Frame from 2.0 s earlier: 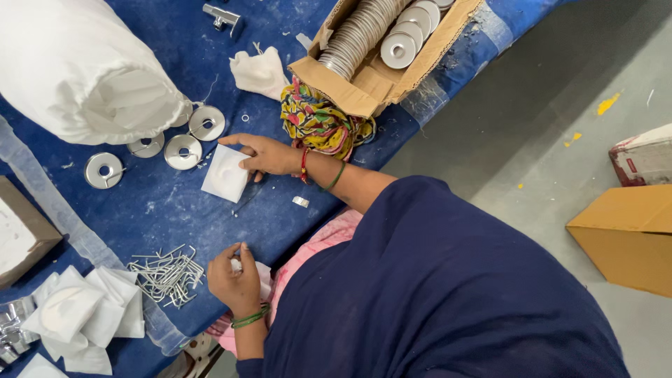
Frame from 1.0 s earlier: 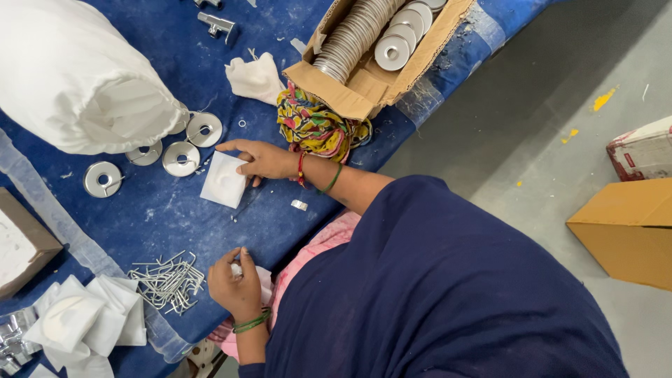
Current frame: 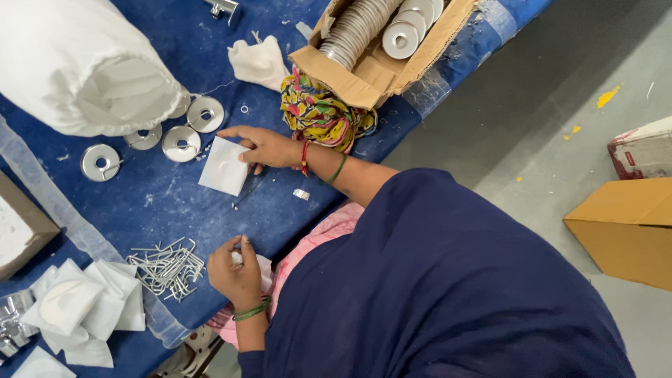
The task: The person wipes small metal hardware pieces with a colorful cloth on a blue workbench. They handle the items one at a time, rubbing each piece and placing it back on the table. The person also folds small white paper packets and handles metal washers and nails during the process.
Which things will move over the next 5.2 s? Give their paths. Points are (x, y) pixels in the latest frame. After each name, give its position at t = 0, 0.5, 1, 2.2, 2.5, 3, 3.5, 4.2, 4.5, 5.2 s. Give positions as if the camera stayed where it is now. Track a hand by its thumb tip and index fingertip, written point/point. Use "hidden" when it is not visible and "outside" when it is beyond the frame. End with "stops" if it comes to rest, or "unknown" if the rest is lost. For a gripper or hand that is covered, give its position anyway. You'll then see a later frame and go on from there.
white paper packet: (225, 166) (219, 161) (206, 219) (95, 289) stops
bunch of white paper pouches: (256, 269) (250, 262) (243, 250) (239, 242) (225, 212) (224, 232) (226, 243) (234, 237) (234, 240) (232, 250)
white paper packet: hidden hidden hidden hidden hidden (234, 210) (224, 188) (214, 203) (213, 206) (232, 214)
left hand: (245, 238)/(240, 239) (238, 235)/(233, 236) (243, 240)/(238, 242) (205, 229)/(200, 232) (238, 213)/(196, 224) (222, 222)/(202, 219) (221, 232)/(209, 234) (222, 212)/(226, 208) (225, 214)/(227, 224) (218, 223)/(222, 221)
right hand: (242, 160)/(218, 134) (235, 154)/(214, 130) (192, 214)/(167, 198) (255, 245)/(232, 230) (251, 207)/(245, 207) (232, 195)/(235, 192) (225, 179)/(214, 167) (234, 210)/(227, 206) (235, 212)/(231, 203) (232, 207)/(204, 177)

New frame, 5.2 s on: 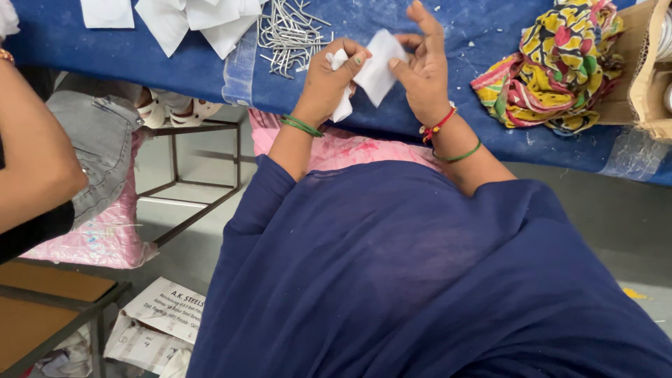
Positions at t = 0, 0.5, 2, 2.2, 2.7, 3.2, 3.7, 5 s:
bunch of white paper pouches: (340, 89) (349, 95) (342, 85) (345, 86) (346, 88) (337, 97) (350, 100) (345, 107)
white paper packet: (380, 65) (387, 64) (381, 45) (380, 46) (378, 47) (378, 72) (380, 76) (366, 74)
shiny metal washer: hidden hidden (464, 4) (443, 36) hidden hidden hidden hidden
left hand: (363, 56)/(365, 60) (381, 79)/(371, 58) (349, 43)/(352, 59) (352, 44)/(352, 60) (371, 61)/(367, 40) (361, 65)/(366, 48) (367, 72)/(366, 51) (366, 90)/(350, 83)
right hand: (389, 61)/(412, 8) (404, 45)/(412, 50) (498, 0)/outside (478, 25)/(480, 24) (418, 39)/(415, 30) (425, 65)/(426, 57) (404, 68)/(407, 63) (369, 107)/(363, 91)

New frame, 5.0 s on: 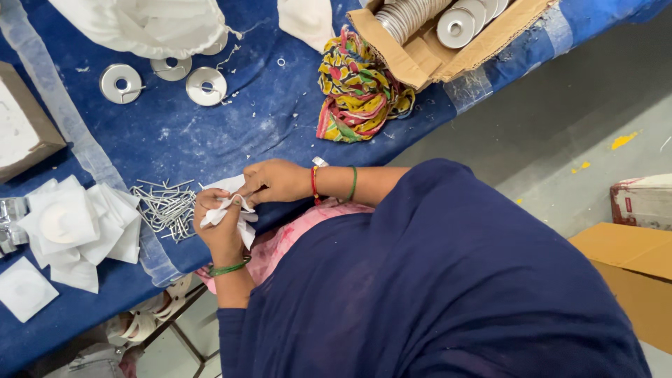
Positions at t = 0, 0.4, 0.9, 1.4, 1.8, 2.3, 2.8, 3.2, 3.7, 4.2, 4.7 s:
bunch of white paper pouches: (235, 223) (241, 216) (246, 217) (246, 212) (234, 218) (240, 217) (259, 216) (249, 213) (249, 201) (249, 208) (248, 201)
white paper packet: (228, 190) (233, 177) (229, 174) (234, 174) (219, 180) (230, 177) (87, 230) (123, 241) stops
white paper packet: hidden hidden hidden hidden hidden hidden hidden hidden hidden (244, 177) (249, 162)
left hand: (238, 199)/(222, 207) (235, 194)/(228, 180) (247, 198)/(241, 198) (246, 192)/(237, 193) (228, 200)/(228, 199) (232, 193)/(227, 194) (251, 192)/(246, 188) (241, 191)/(229, 190) (253, 191)/(220, 172) (245, 188)/(233, 177) (248, 185)/(223, 175)
right hand: (253, 205)/(239, 200) (246, 175)/(249, 175) (253, 175)/(250, 172) (251, 185)/(240, 185) (252, 191)/(238, 191) (245, 158)/(239, 156) (140, 214)/(120, 221) (185, 203)/(167, 192) (256, 193)/(246, 185) (251, 152)/(252, 159) (254, 144)/(253, 145)

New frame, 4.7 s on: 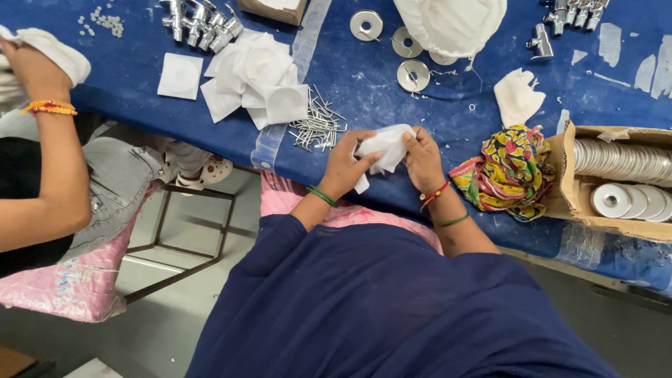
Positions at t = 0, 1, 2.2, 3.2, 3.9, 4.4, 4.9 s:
bunch of white paper pouches: (365, 166) (362, 171) (354, 175) (350, 178) (347, 162) (354, 161) (355, 170)
white paper packet: (391, 144) (379, 149) (400, 141) (383, 163) (381, 125) stops
left hand: (378, 157)/(372, 134) (374, 151)/(364, 148) (354, 158)/(361, 154) (376, 165)/(373, 153) (363, 135)/(359, 133) (359, 141)/(352, 140) (376, 152)/(364, 141)
right hand: (403, 137)/(399, 137) (376, 163)/(376, 156) (407, 132)/(407, 128) (382, 152)/(382, 149) (400, 125)/(397, 135) (373, 146)/(397, 120) (390, 135)/(386, 119)

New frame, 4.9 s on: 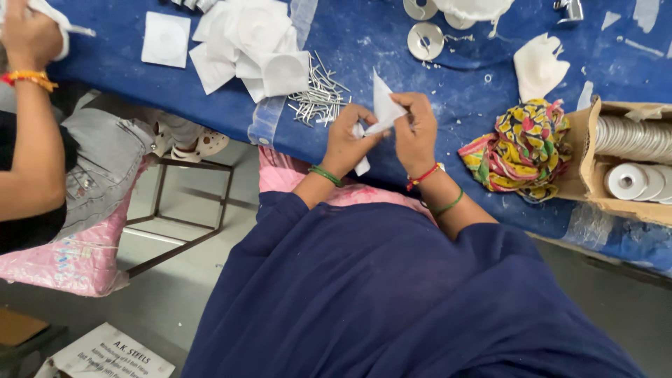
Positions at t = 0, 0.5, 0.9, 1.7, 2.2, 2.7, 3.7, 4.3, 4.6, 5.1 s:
bunch of white paper pouches: (360, 150) (351, 149) (353, 147) (342, 138) (347, 138) (347, 144) (348, 140) (349, 146) (349, 147) (359, 148)
shiny metal washer: (425, 41) (425, 41) (425, 41) (412, 88) (414, 89) hidden hidden hidden hidden hidden
white paper packet: (385, 106) (386, 110) (377, 104) (361, 90) (359, 88) (365, 87) (376, 100) (369, 126) (370, 124) (384, 108)
left hand: (383, 132)/(371, 120) (374, 120)/(373, 113) (366, 108)/(365, 103) (350, 92)/(350, 97) (348, 90)/(348, 95) (359, 100)/(357, 101) (364, 110)/(358, 82) (365, 116)/(367, 107) (366, 126)/(357, 123) (364, 125)/(375, 105)
right hand: (399, 114)/(395, 96) (396, 107)/(403, 94) (427, 73)/(435, 57) (435, 87)/(437, 83) (435, 81)/(440, 85) (396, 85)/(397, 86) (391, 106)/(392, 101) (386, 136)/(375, 120) (376, 139)/(368, 126) (397, 116)/(394, 119)

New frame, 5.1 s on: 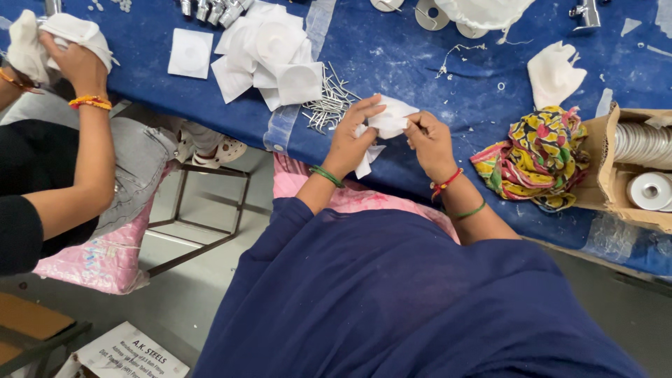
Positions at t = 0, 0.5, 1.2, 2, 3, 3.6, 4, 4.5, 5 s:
bunch of white paper pouches: (366, 155) (367, 166) (366, 159) (361, 167) (356, 147) (356, 154) (351, 150) (346, 151) (351, 157)
white paper packet: (392, 117) (388, 124) (389, 120) (297, 41) (273, 67) stops
left hand: (372, 133)/(382, 113) (376, 143)/(376, 139) (366, 134)/(373, 129) (374, 136)/(370, 127) (367, 131)/(363, 111) (371, 128)/(372, 118) (362, 121)/(355, 119) (363, 126)/(360, 111) (375, 135)/(371, 114)
right hand: (404, 124)/(401, 127) (402, 135)/(405, 133) (388, 151)/(383, 137) (316, 77)/(293, 59) (370, 139)/(368, 121) (399, 110)/(396, 113) (384, 128)/(381, 125) (406, 116)/(386, 114) (399, 119)/(397, 107)

